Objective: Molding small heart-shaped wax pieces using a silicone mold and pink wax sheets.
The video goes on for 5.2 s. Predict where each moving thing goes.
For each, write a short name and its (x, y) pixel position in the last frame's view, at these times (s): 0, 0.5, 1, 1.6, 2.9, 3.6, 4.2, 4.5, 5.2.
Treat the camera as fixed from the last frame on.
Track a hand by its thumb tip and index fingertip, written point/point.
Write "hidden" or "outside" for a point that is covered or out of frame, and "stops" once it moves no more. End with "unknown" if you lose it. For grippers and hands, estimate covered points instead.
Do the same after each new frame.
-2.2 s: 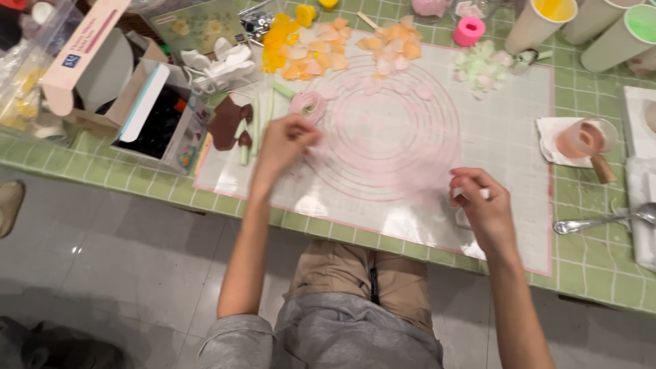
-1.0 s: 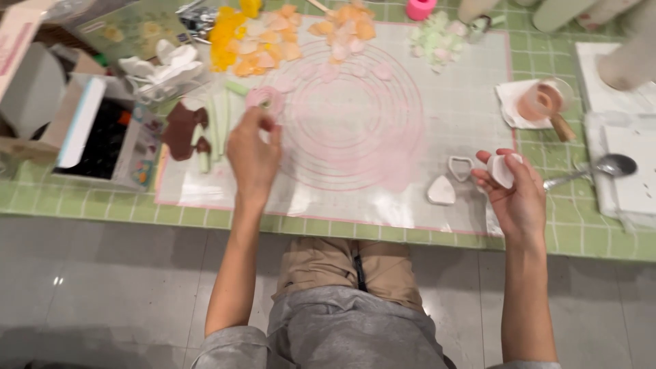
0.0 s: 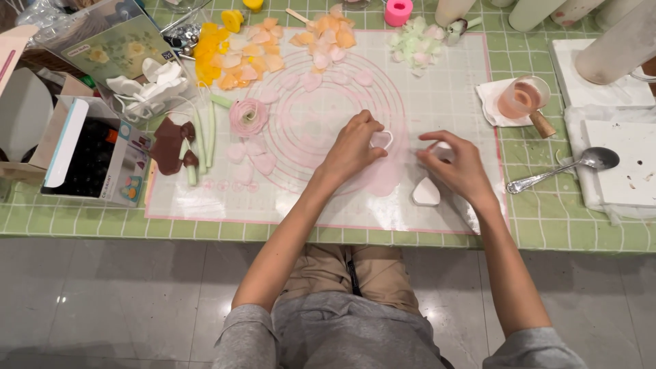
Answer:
white silicone mold, lower half: (443, 153) (410, 144) (407, 138) (407, 137) hidden hidden (424, 153) (435, 148) (462, 138)
white petal outline cutter: (381, 140) (382, 141) (383, 142) (386, 143) (381, 146) (384, 142) (386, 131) (398, 134) (406, 143)
pink heart-shaped wax petal: hidden hidden hidden hidden hidden hidden (386, 131) (398, 134) (406, 143)
left hand: (383, 155)/(382, 129) (381, 156)/(382, 132) (377, 156)/(381, 137) (379, 154)/(378, 143) (374, 156)/(382, 140) (374, 152)/(376, 143) (389, 150)/(391, 128) (405, 151)/(408, 101) (410, 158)/(410, 120)
right hand: (424, 152)/(423, 139) (391, 154)/(393, 133) (387, 151)/(393, 135) (389, 154)/(393, 137) (403, 166)/(407, 135) (404, 166)/(409, 137) (403, 146)/(398, 138) (406, 143)/(404, 134) (443, 129)/(447, 125)

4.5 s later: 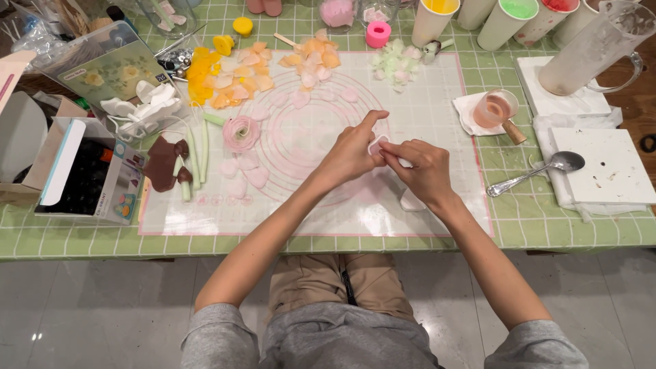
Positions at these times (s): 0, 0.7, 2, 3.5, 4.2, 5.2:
white silicone mold, lower half: (412, 158) (436, 147) (431, 175) (467, 177) (447, 159) (435, 171)
white petal outline cutter: (378, 147) (383, 156) (396, 152) (435, 150) (439, 196) (439, 196)
pink heart-shaped wax petal: (378, 147) (385, 154) (397, 157) (446, 151) (445, 153) (435, 170)
left hand: (386, 161)/(386, 116) (390, 168)/(388, 132) (402, 161)/(402, 154) (431, 150)/(437, 144) (442, 158)/(432, 155) (431, 160)/(428, 150)
right hand: (386, 154)/(383, 145) (419, 140)/(422, 136) (404, 170)/(404, 149) (459, 159)/(453, 160) (469, 146)/(445, 139) (456, 163)/(433, 157)

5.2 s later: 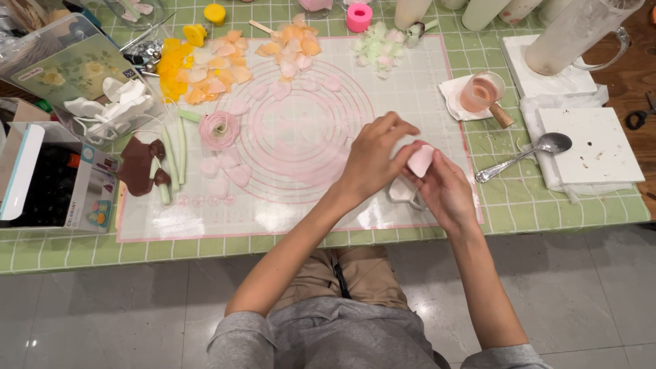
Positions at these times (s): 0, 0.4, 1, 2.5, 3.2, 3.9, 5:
white silicone mold, lower half: (420, 161) (433, 162) (406, 156) (400, 185) (390, 195) (381, 186) (380, 165)
white silicone mold, upper half: (401, 191) (402, 189) (379, 152) (400, 177) (390, 188) (381, 176) (379, 158)
pink heart-shaped wax petal: (420, 160) (433, 161) (406, 155) hidden hidden hidden hidden
left hand: (415, 151)/(412, 140) (396, 201)/(411, 175) (380, 150)/(372, 144) (398, 193)/(392, 170) (385, 197)/(384, 186) (379, 174)/(376, 173) (376, 166)/(374, 151)
right hand: (441, 152)/(418, 146) (454, 156)/(431, 148) (426, 155)/(413, 143) (407, 191)/(406, 167) (392, 198)/(398, 195) (386, 180)/(393, 181) (383, 170)/(383, 170)

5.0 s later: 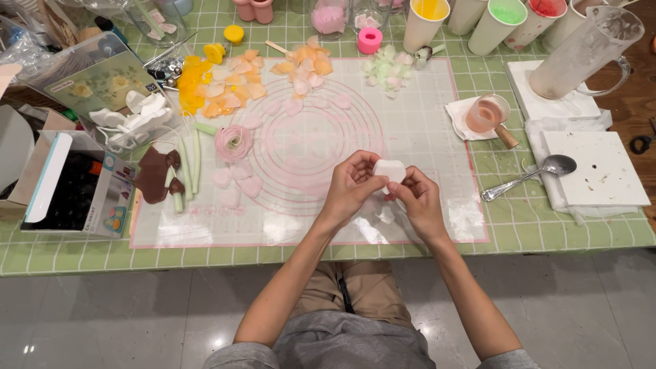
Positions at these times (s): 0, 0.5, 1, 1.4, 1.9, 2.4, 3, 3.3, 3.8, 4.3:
white silicone mold, lower half: (388, 178) (391, 178) (395, 178) (391, 184) (393, 189) (409, 177) (455, 179) (452, 179) (433, 185) (428, 186)
white silicone mold, upper half: (388, 171) (391, 171) (395, 172) (390, 178) (392, 184) (405, 172) (430, 185) hidden hidden hidden
pink heart-shaped wax petal: hidden hidden hidden hidden hidden hidden (455, 178) (451, 179) (433, 184) (423, 182)
left hand: (385, 179)/(383, 164) (382, 178)/(382, 164) (384, 178)/(382, 167) (390, 177)/(394, 169) (395, 180)/(397, 175) (401, 168)/(396, 163) (433, 170)/(427, 162) (442, 171)/(444, 159) (423, 180)/(430, 168) (420, 184)/(422, 168)
right hand: (391, 183)/(392, 184) (395, 179)/(393, 181) (401, 180)/(395, 175) (400, 183)/(395, 186) (403, 184)/(398, 190) (417, 179)/(413, 156) (473, 186)/(458, 163) (462, 186)/(455, 163) (456, 181)/(438, 170) (449, 187)/(433, 167)

